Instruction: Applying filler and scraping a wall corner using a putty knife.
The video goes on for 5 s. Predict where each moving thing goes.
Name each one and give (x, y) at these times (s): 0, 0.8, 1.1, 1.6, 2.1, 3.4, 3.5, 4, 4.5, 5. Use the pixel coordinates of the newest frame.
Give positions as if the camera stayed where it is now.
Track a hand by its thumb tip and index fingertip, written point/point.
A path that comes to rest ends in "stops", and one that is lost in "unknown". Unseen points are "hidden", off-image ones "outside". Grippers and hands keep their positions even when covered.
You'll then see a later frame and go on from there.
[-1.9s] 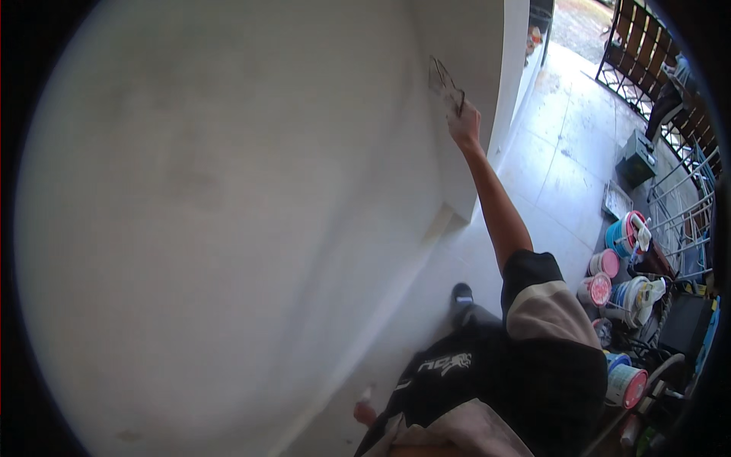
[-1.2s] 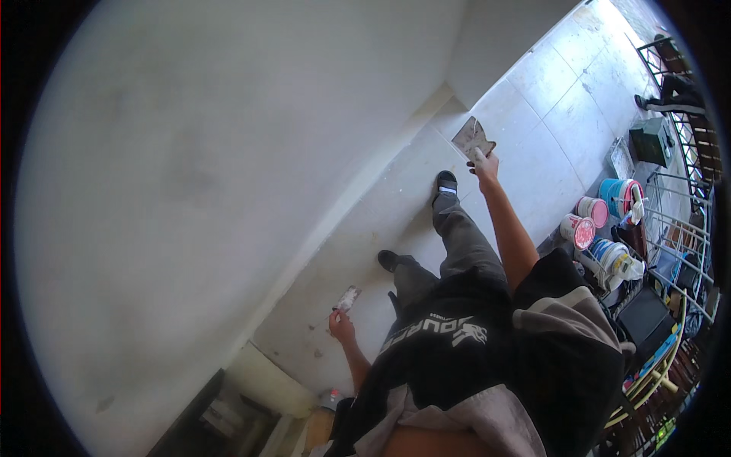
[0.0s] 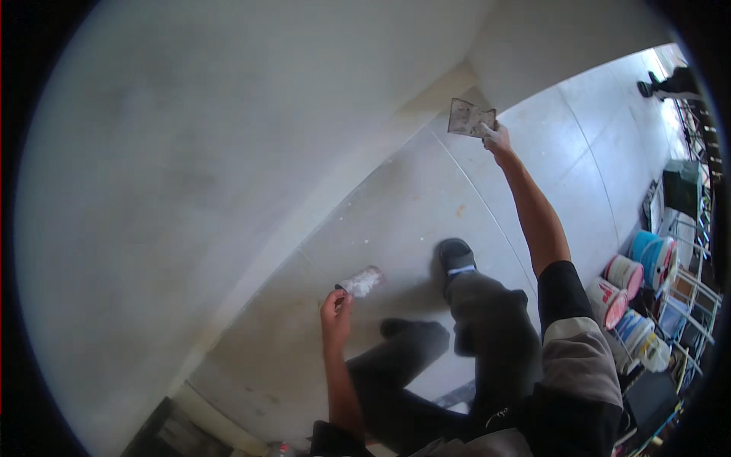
wide metal scraper: (471, 120) (438, 113) (411, 139) (455, 110) (434, 109) (369, 149) (370, 151) (364, 153) (362, 157) (362, 166)
filler-coated trowel with dark handle: (360, 283) (355, 295) (357, 295) (355, 297) stops
left hand: (347, 297)/(346, 295) (337, 306)/(334, 303) (341, 306)/(338, 303) (339, 308)/(337, 305) stops
right hand: (480, 123)/(480, 125) (450, 112)/(451, 114) (419, 139)/(421, 138) (468, 119)/(459, 109) (445, 125)/(440, 118) (382, 145)/(374, 144) (382, 146)/(375, 144) (377, 149)/(371, 147) (378, 155)/(368, 153) (381, 166)/(371, 165)

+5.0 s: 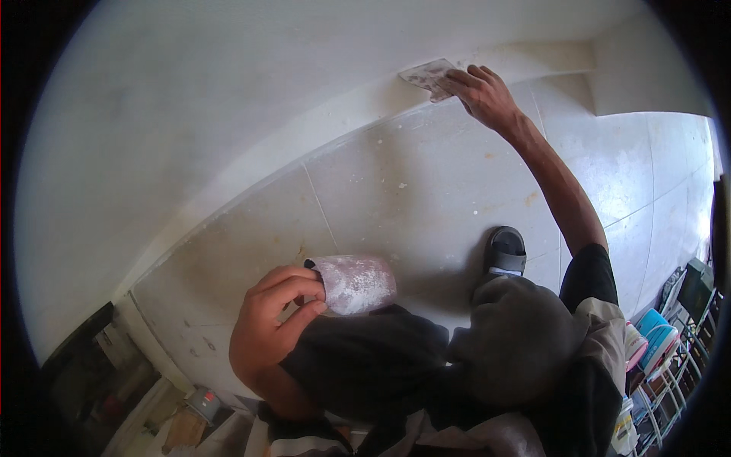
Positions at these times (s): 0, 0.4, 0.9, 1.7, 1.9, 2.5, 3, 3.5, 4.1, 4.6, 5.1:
wide metal scraper: (432, 79) (339, 133) (324, 136) (314, 140) (300, 149) (375, 78) (380, 82) (386, 93) (361, 96) (357, 96) (345, 108)
filler-coated trowel with dark handle: (355, 285) (354, 287) (345, 289) (353, 286) (350, 287) (344, 288) (349, 287) (353, 285) (313, 280) (282, 268) (266, 270)
right hand: (459, 90)/(446, 82) (367, 135)/(348, 138) (344, 128)/(326, 132) (340, 135)/(329, 131) (319, 140)/(315, 137) (401, 69)/(396, 66) (414, 72)/(404, 69) (409, 90)/(396, 83) (389, 95)/(376, 88) (386, 93)/(369, 90) (369, 107)/(352, 105)

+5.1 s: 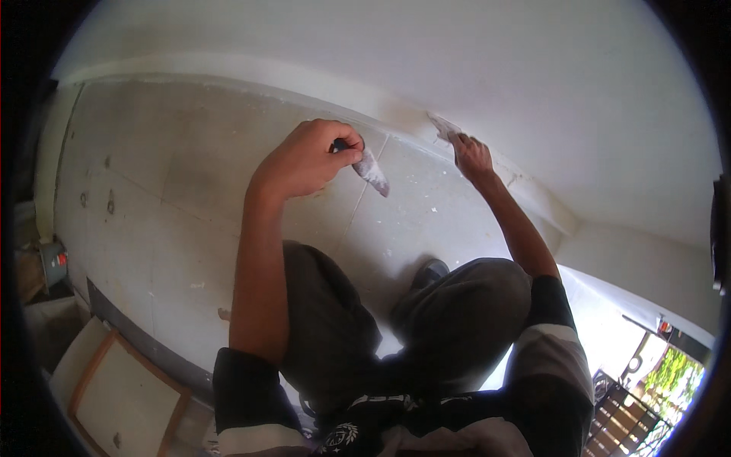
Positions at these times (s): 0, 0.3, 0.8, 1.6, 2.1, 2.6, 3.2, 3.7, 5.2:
wide metal scraper: (445, 129) (436, 117) (417, 105) (398, 103) (385, 97) (328, 80) (303, 88) (340, 99) (509, 164)
filler-coated trowel with dark handle: (368, 168) (352, 161) (332, 161) (326, 175) (323, 174) (325, 179) (332, 175) (350, 172) (356, 180)
left hand: (357, 153)/(353, 153) (340, 147)/(337, 147) (321, 147)/(318, 148) (312, 161)/(310, 161) (310, 159)/(309, 157) (307, 169)/(306, 166) (316, 169)/(314, 166) (331, 164)/(327, 163) (343, 162)/(342, 159)
right hand: (459, 144)/(452, 132) (452, 135)/(445, 122) (434, 120)/(427, 110) (417, 114)/(410, 104) (401, 108)/(394, 99) (350, 85)/(340, 77) (320, 91)/(316, 87) (359, 108)/(355, 103) (522, 182)/(518, 171)

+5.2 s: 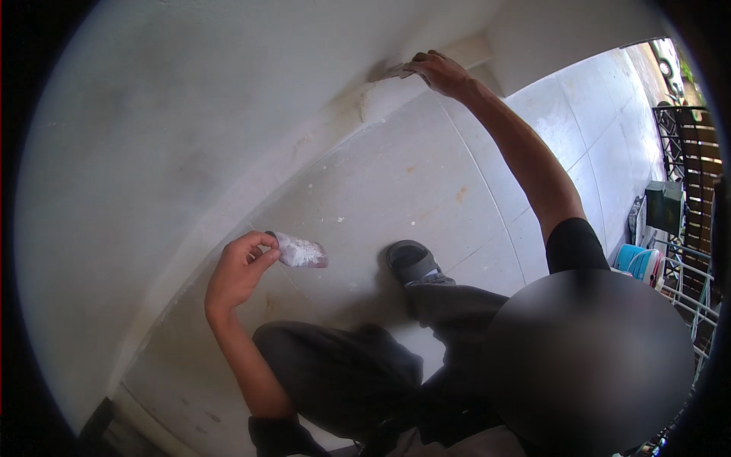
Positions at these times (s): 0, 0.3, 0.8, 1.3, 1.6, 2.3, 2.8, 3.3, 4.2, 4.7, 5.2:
wide metal scraper: (394, 72) (389, 69) (388, 77) (394, 90) (422, 58) (422, 59) (429, 58) (438, 58) (487, 49) (469, 57) (459, 62)
right hand: (421, 70)/(407, 67) (414, 65)/(398, 64) (414, 75)/(398, 74) (418, 85)/(404, 87) (445, 60)/(431, 53) (448, 60)/(434, 53) (455, 57)/(442, 51) (461, 58)/(450, 53) (498, 53)/(497, 48) (479, 63)/(481, 57) (470, 66)/(472, 61)

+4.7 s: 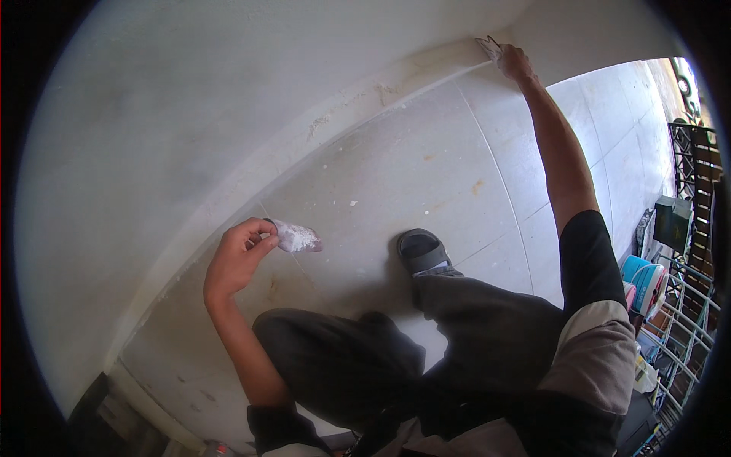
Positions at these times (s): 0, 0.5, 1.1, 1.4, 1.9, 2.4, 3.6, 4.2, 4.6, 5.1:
wide metal scraper: (490, 49) (479, 53) (460, 61) (446, 65) (425, 72) (453, 62) (312, 143) (233, 198) (254, 174) (225, 214)
filler-coated trowel with dark handle: (295, 238) (300, 234) (298, 235) (299, 235) (296, 236) (296, 236) (296, 246) (296, 288) (291, 282) (291, 282)
left hand: (276, 240)/(276, 234) (275, 238)/(274, 234) (277, 238)/(275, 234) (277, 238)/(275, 234) (276, 239)/(275, 236) (277, 239)/(275, 238) (275, 255)/(273, 252) (281, 303)/(277, 300) (275, 297)/(272, 294) (275, 297)/(273, 294)
right hand: (500, 56)/(502, 50) (490, 57)/(493, 53) (464, 63)/(467, 57) (445, 68)/(447, 58) (433, 76)/(432, 70) (465, 69)/(465, 63) (323, 141)/(305, 130) (235, 203)/(238, 196) (256, 177)/(257, 171) (239, 213)/(234, 215)

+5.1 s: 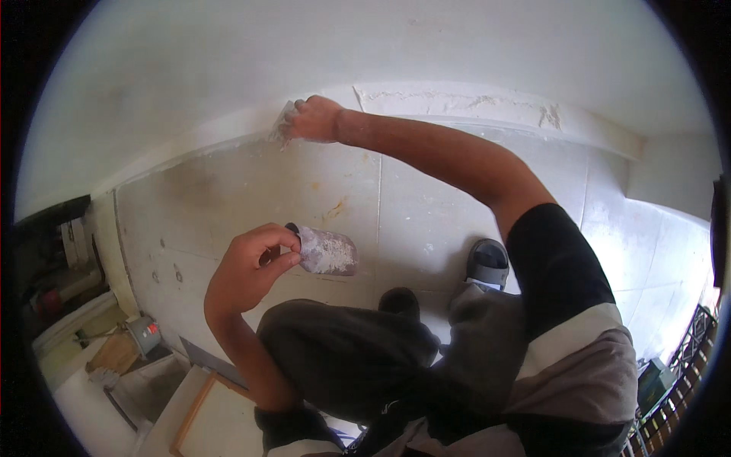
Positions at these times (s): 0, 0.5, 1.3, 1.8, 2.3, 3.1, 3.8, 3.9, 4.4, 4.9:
wide metal scraper: (284, 121) (304, 109) (302, 103) (330, 94) (335, 93) (329, 108) (328, 97) (307, 96) (308, 91) (336, 85)
filler-coated trowel with dark handle: (326, 251) (323, 255) (320, 258) (320, 256) (322, 258) (317, 261) (318, 260) (322, 257) (322, 256) (291, 206)
left hand: (295, 259)/(294, 253) (293, 265)/(290, 259) (289, 268)/(287, 262) (294, 269)/(290, 262) (292, 272)/(290, 263) (291, 276)/(287, 269) (291, 275)/(288, 265) (290, 274)/(287, 264) (290, 275)/(287, 265) (247, 208)/(245, 206)
right hand: (301, 129)/(294, 127) (308, 126)/(302, 117) (311, 114)/(303, 105) (333, 110)/(323, 99) (341, 108)/(329, 95) (337, 100)/(333, 105) (339, 85)/(328, 91) (322, 86)/(314, 92) (329, 84)/(322, 87) (355, 80)/(343, 81)

